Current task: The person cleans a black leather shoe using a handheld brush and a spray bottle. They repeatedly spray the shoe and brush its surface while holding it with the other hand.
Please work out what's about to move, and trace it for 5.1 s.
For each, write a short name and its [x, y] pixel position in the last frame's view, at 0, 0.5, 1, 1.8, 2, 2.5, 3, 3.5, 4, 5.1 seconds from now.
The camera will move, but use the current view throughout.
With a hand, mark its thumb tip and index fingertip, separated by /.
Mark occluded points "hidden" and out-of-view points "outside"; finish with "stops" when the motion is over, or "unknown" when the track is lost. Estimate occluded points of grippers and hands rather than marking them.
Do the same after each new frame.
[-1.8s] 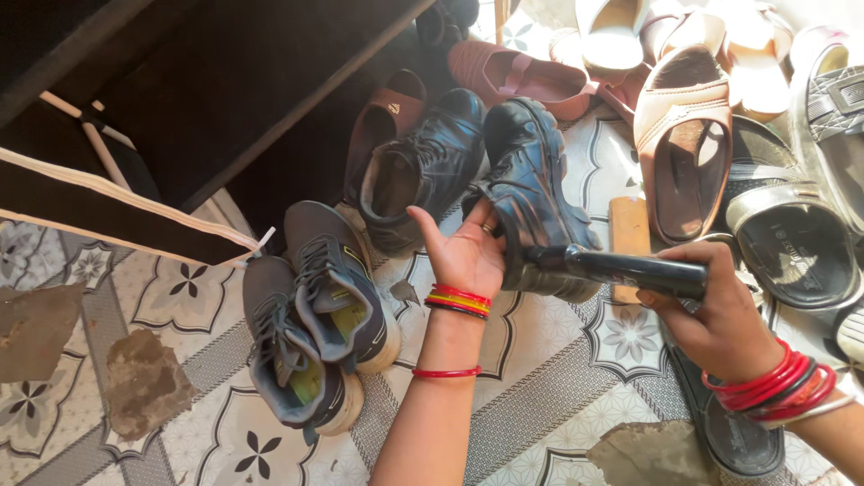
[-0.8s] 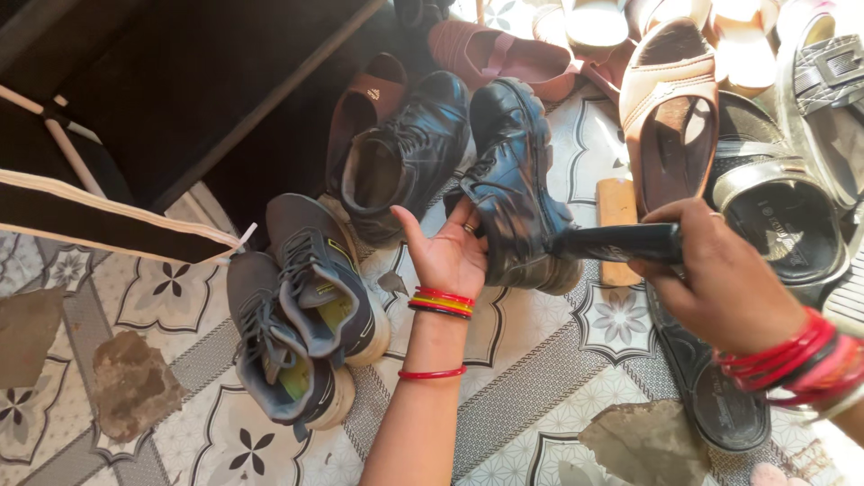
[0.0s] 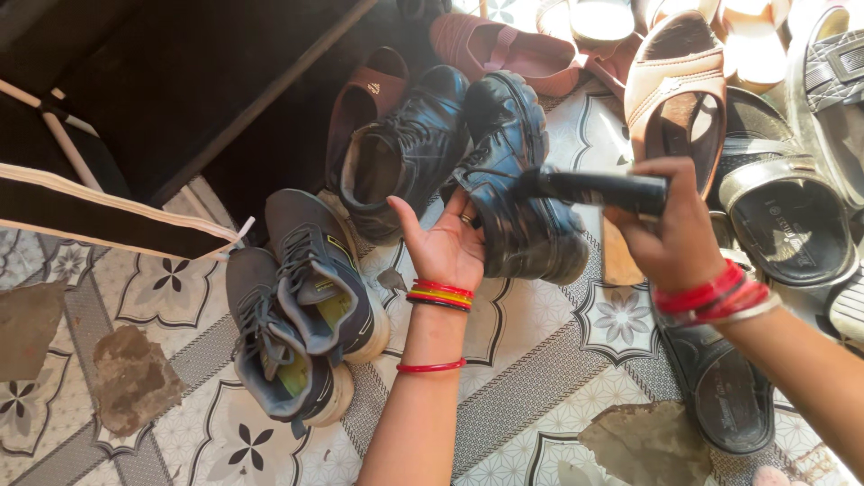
black leather lace-up boot: [518, 182] [517, 180] [514, 184] [512, 185] [515, 178] [530, 211] [571, 271] [579, 204] [578, 168] [566, 150]
black shoe polish applicator bottle: [598, 189] [602, 182] [583, 130] [602, 177] [636, 230] [633, 210] [632, 182] [656, 145] [658, 102] [651, 83]
left hand: [386, 197]/[480, 174] [388, 193]/[483, 170] [388, 202]/[479, 180] [395, 206]/[485, 187] [431, 202]/[507, 191] [542, 239]/[530, 259] [507, 199]/[562, 233] [508, 172]/[518, 179] [493, 123]/[553, 138] [421, 99]/[536, 94]
right hand: [609, 210]/[644, 172] [619, 209]/[647, 169] [590, 149]/[632, 120] [614, 197]/[648, 159] [654, 254]/[684, 210] [652, 224]/[677, 190] [651, 190]/[664, 153] [678, 156]/[690, 115] [676, 112]/[694, 59] [693, 110]/[711, 52]

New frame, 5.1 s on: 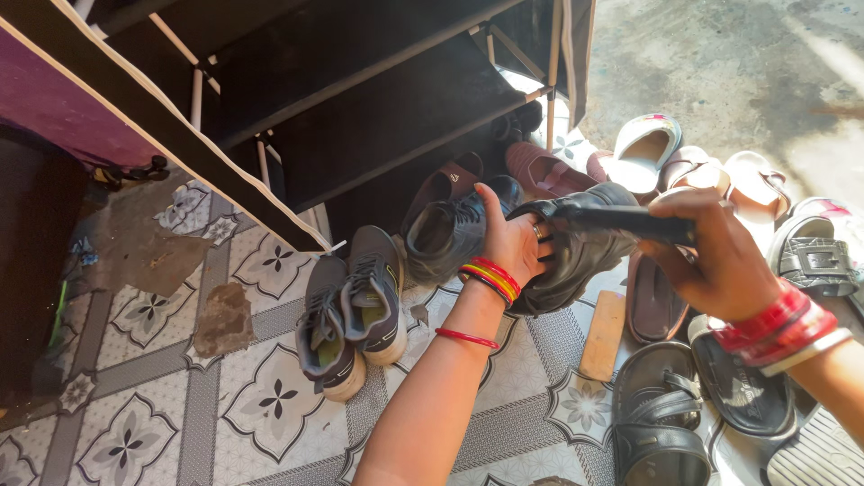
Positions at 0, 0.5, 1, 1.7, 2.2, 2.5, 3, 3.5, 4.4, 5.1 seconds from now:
black leather lace-up boot: [574, 254] [569, 249] [589, 269] [570, 244] [570, 241] [571, 249] [566, 248] [576, 237] [575, 230] [570, 225]
black shoe polish applicator bottle: [624, 223] [651, 242] [636, 227] [644, 240] [654, 244] [665, 207] [668, 225] [670, 247] [664, 198] [647, 177]
left hand: [474, 185]/[567, 207] [470, 189]/[560, 211] [499, 201]/[579, 243] [493, 212]/[555, 214] [492, 208]/[558, 210] [506, 214]/[547, 214] [502, 214]/[541, 213] [509, 194]/[556, 206] [480, 178]/[557, 192] [474, 178]/[547, 191]
right hand: [655, 252]/[663, 214] [671, 269]/[691, 229] [655, 254]/[674, 214] [663, 255]/[678, 213] [673, 267]/[690, 221] [687, 232]/[718, 187] [681, 246]/[705, 201] [686, 275]/[710, 231] [690, 225]/[725, 186] [655, 200]/[687, 160]

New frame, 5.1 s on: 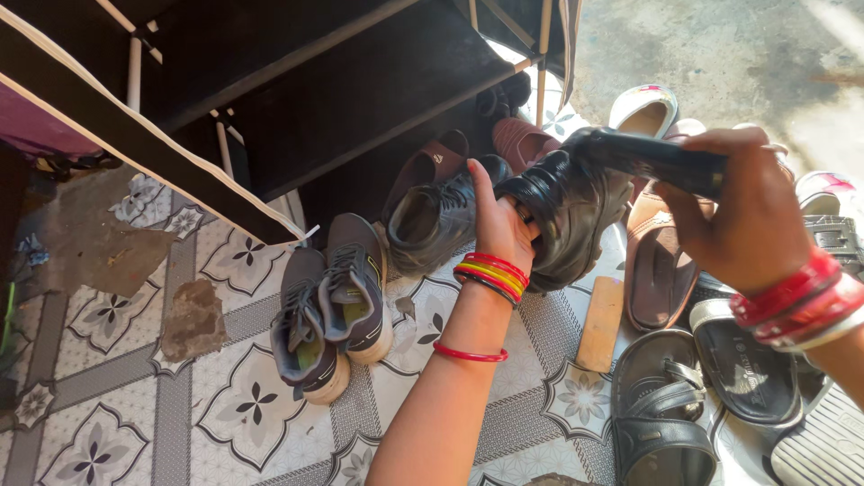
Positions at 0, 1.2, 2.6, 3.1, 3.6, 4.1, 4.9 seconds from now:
black leather lace-up boot: [567, 211] [581, 221] [574, 280] [573, 289] [581, 282] [591, 274] [582, 249]
black shoe polish applicator bottle: [655, 159] [694, 192] [704, 210] [732, 231] [765, 272] [747, 332] [718, 314]
left hand: [466, 165]/[541, 175] [498, 180]/[560, 198] [510, 220]/[527, 231] [507, 225]/[527, 232] [519, 217]/[546, 235] [528, 206]/[563, 242] [494, 186]/[563, 206]
right hand: [662, 184]/[700, 140] [710, 220]/[758, 180] [726, 227]/[746, 174] [756, 246]/[771, 193] [797, 301]/[823, 247] [778, 367]/[794, 325] [755, 362]/[761, 322]

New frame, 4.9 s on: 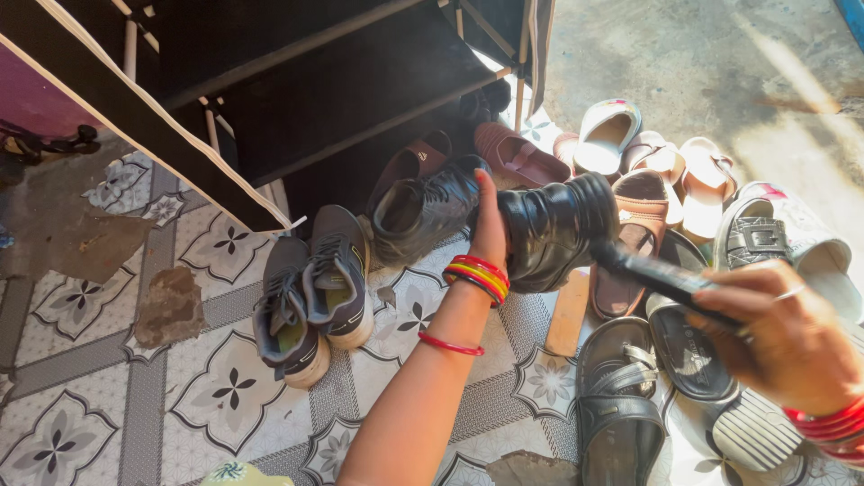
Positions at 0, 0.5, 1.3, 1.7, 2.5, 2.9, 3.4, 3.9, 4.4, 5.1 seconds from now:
black leather lace-up boot: [553, 232] [544, 230] [532, 228] [531, 225] [534, 218] [543, 284] [531, 286] [518, 287] stops
black shoe polish applicator bottle: [671, 282] [657, 269] [614, 256] [612, 234] [607, 242] [599, 260] [575, 256] [552, 247] [521, 226] [547, 255]
left hand: [474, 171]/[537, 193] [444, 176]/[526, 190] [427, 178]/[510, 184] [439, 168]/[521, 176] [446, 160]/[529, 172] [437, 199]/[518, 206] [423, 206]/[487, 221] [402, 216]/[467, 233] [397, 220]/[471, 227] [418, 216]/[479, 226]
right hand: [701, 324]/[706, 285] [682, 296]/[704, 264] [637, 277]/[654, 242] [628, 257]/[653, 222] [626, 263]/[648, 227] [620, 280]/[634, 243] [591, 276]/[604, 242] [564, 260]/[579, 232] [535, 240]/[548, 211] [559, 276]/[576, 249]

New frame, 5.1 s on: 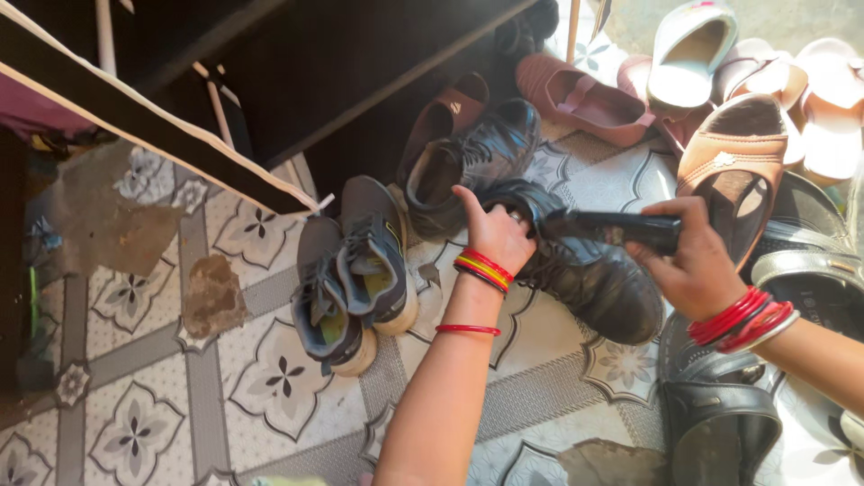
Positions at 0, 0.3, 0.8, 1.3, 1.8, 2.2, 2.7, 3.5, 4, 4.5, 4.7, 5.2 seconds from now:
black leather lace-up boot: [574, 263] [570, 265] [569, 264] [583, 260] [577, 258] [585, 257] [581, 257] [595, 261] [596, 256] [593, 257] [592, 258] [602, 261]
black shoe polish applicator bottle: [614, 228] [623, 238] [600, 261] [678, 252] [684, 245] [740, 268] [716, 276] [710, 307] [704, 304] [668, 276] [711, 291] [714, 298]
left hand: [452, 191]/[523, 191] [457, 185]/[520, 197] [463, 179]/[525, 191] [484, 175]/[557, 206] [530, 180]/[580, 225] [562, 190]/[570, 243] [559, 178]/[542, 207] [577, 247]/[547, 215] [581, 237]/[560, 219] [588, 201]/[556, 230] [585, 215]/[550, 225] [602, 244]/[620, 218]
right hand: [631, 253]/[653, 218] [636, 256]/[665, 222] [619, 275]/[661, 250] [682, 266]/[731, 241] [688, 263]/[740, 240] [754, 290]/[813, 268] [732, 298]/[786, 282] [715, 324]/[760, 312] [706, 322]/[755, 311] [676, 294]/[724, 281] [715, 308]/[766, 299] [722, 321]/[775, 313]

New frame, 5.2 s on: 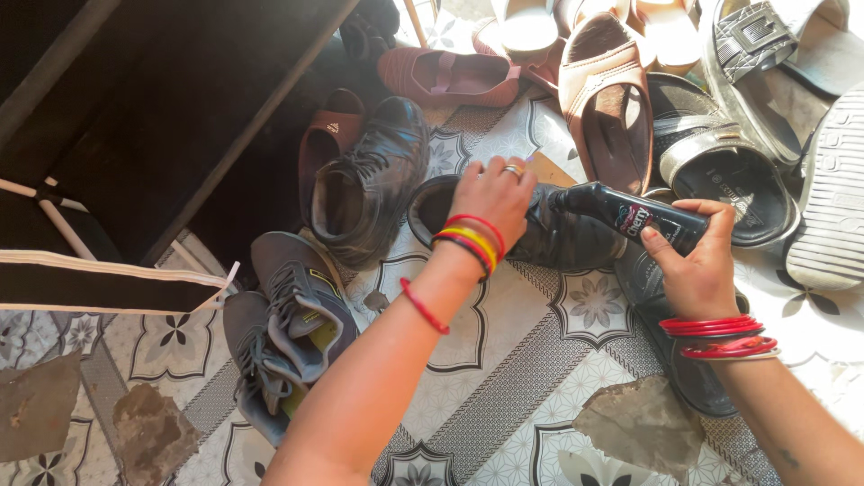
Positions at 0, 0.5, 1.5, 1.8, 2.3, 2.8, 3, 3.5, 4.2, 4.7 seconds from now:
black leather lace-up boot: [527, 224] [527, 214] [520, 212] [515, 210] [515, 207] [515, 206] [516, 210] [487, 223] stops
black shoe polish applicator bottle: [632, 216] [624, 211] [617, 198] [585, 196] [587, 275] [582, 253] [638, 246] [645, 227] [644, 185] [642, 231]
left hand: [520, 208]/[525, 179] [508, 196]/[502, 195] [513, 182]/[491, 163] [508, 221]/[474, 219] [497, 200]/[474, 211] [487, 189]/[475, 213] [487, 184]/[476, 209] [453, 208]/[449, 236] [447, 213]/[450, 241] [444, 209]/[449, 234]
right hand: [647, 232]/[684, 207] [632, 226]/[672, 198] [619, 210]/[661, 190] [591, 207]/[629, 180] [600, 296]/[624, 269] [589, 276]/[619, 250] [635, 269]/[674, 242] [654, 241]/[698, 225] [655, 195]/[694, 175] [655, 242]/[694, 215]

